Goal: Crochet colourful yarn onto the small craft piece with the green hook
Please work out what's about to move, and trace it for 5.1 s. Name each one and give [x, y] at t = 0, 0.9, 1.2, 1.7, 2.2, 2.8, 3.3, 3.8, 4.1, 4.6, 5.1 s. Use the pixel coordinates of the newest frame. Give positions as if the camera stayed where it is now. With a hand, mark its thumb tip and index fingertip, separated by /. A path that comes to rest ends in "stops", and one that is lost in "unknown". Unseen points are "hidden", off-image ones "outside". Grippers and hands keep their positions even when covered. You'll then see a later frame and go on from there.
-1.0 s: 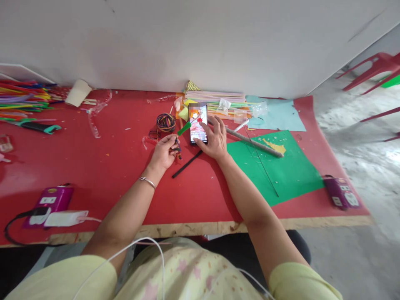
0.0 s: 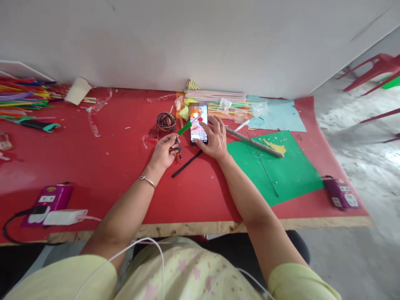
green hook with thin stick: [184, 128] [185, 129] [185, 129] [185, 128] [185, 129] [185, 128] [185, 128] [185, 128] [185, 128] [185, 128] [195, 129]
right hand: [194, 140]/[200, 123] [194, 140]/[199, 123] [194, 140]/[199, 123] [194, 140]/[200, 123] [194, 141]/[200, 123] [193, 141]/[200, 123] [193, 141]/[199, 123] [194, 141]/[199, 123] [194, 141]/[199, 124] [195, 140]/[201, 122] [194, 134]/[189, 130]

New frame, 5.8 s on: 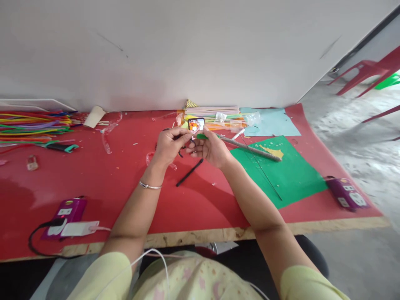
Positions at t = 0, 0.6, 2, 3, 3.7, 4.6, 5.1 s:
green hook with thin stick: [201, 137] [205, 134] [211, 140] [214, 144] [212, 145] [204, 151] [199, 163]
small dark yarn craft piece: [191, 140] [192, 135] [194, 142] [194, 133] [193, 132] [191, 146] [184, 154]
left hand: [194, 134]/[192, 135] [192, 137]/[192, 127] [192, 146]/[194, 141] [192, 135]/[191, 130] [193, 133]/[192, 130] [194, 141]/[191, 140] [188, 147]/[185, 149]
right hand: [205, 119]/[194, 136] [212, 118]/[201, 136] [210, 130]/[206, 141] [200, 137]/[196, 142] [202, 137]/[197, 137] [196, 147]/[195, 148] [191, 157]/[192, 158]

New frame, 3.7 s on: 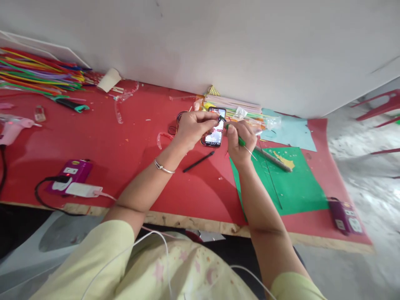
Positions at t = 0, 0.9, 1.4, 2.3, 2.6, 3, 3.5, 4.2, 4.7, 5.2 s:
green hook with thin stick: [238, 138] [221, 143] [213, 154] [205, 155] [205, 154] [205, 154] [205, 153] [225, 144] [245, 143] [247, 142]
small dark yarn craft piece: [221, 120] [209, 135] [200, 142] [195, 145] [194, 146] [194, 146] [194, 146] [207, 131] [225, 123] [226, 123]
left hand: [220, 122]/[219, 117] [214, 130]/[210, 129] [206, 135]/[202, 137] [201, 138]/[193, 140] [201, 138]/[194, 140] [201, 138]/[196, 139] [200, 138]/[196, 139] [210, 124]/[203, 126] [226, 125]/[224, 120] [228, 124]/[222, 120]
right hand: [230, 127]/[222, 127] [213, 137]/[211, 138] [205, 146]/[205, 147] [222, 138]/[219, 128] [222, 138]/[218, 128] [217, 139]/[214, 128] [226, 137]/[222, 126] [210, 135]/[215, 126] [233, 125]/[222, 134] [235, 122]/[221, 133]

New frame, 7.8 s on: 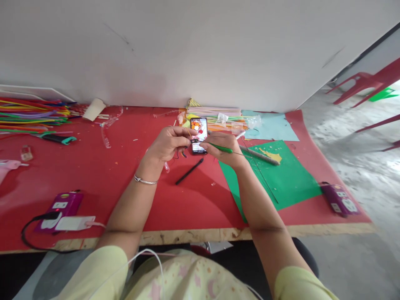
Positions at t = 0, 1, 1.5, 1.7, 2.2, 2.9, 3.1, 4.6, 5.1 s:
green hook with thin stick: [222, 148] [222, 147] [224, 146] [224, 147] [225, 146] [225, 143] stops
small dark yarn craft piece: [196, 142] [200, 138] stops
left hand: [191, 144]/[197, 135] [203, 138]/[202, 128] [202, 137]/[202, 126] stops
right hand: [201, 146]/[202, 150] [209, 136]/[199, 144] [209, 136]/[201, 144] [209, 136]/[201, 144] [212, 133]/[202, 141] [215, 128]/[203, 143] stops

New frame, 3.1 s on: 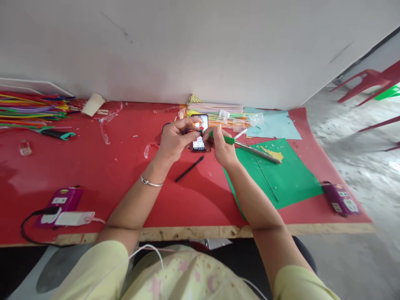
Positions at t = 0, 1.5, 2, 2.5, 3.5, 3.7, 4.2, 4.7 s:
green hook with thin stick: [225, 138] [227, 137] [226, 137] [224, 137] [221, 142] [219, 144] [220, 137] [199, 118]
small dark yarn craft piece: [201, 133] [202, 132] [203, 133] [201, 134] [201, 130] [200, 129] [203, 131] [180, 118]
left hand: [201, 135]/[200, 122] [203, 134]/[201, 121] [202, 134]/[200, 123] [201, 135]/[201, 121] [199, 130]/[197, 115] [202, 129]/[197, 114] [205, 128]/[200, 127] [180, 108]/[175, 114]
right hand: [216, 124]/[204, 140] [218, 123]/[205, 139] [219, 123]/[205, 139] [221, 122]/[206, 140] [211, 127]/[200, 138] [210, 131]/[199, 139] [215, 122]/[204, 142] [209, 135]/[203, 128]

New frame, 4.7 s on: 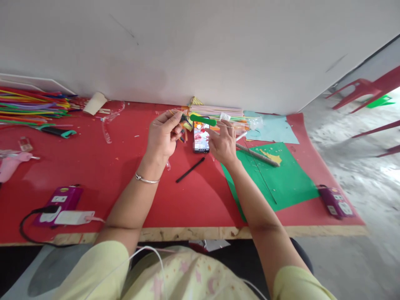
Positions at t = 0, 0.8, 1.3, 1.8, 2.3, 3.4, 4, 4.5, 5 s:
green hook with thin stick: [203, 120] [203, 121] [204, 122] [204, 122] [211, 125] [213, 131] [210, 130] [211, 132] [215, 135]
small dark yarn craft piece: [184, 120] [185, 120] [186, 121] [186, 121] [191, 123] [198, 128] stops
left hand: [186, 110]/[180, 116] [185, 108]/[181, 117] [187, 110]/[182, 117] [188, 109]/[182, 117] [195, 115]/[189, 121] [198, 127]/[193, 114] [200, 125]/[193, 116] [198, 126]/[193, 120] [196, 129]/[193, 120]
right hand: [210, 137]/[205, 130] [210, 144]/[205, 134] [210, 144]/[204, 134] [212, 143]/[206, 132] [205, 134]/[198, 117] [213, 119]/[205, 136] [215, 119]/[200, 135] [219, 119]/[201, 134] [215, 130]/[201, 137]

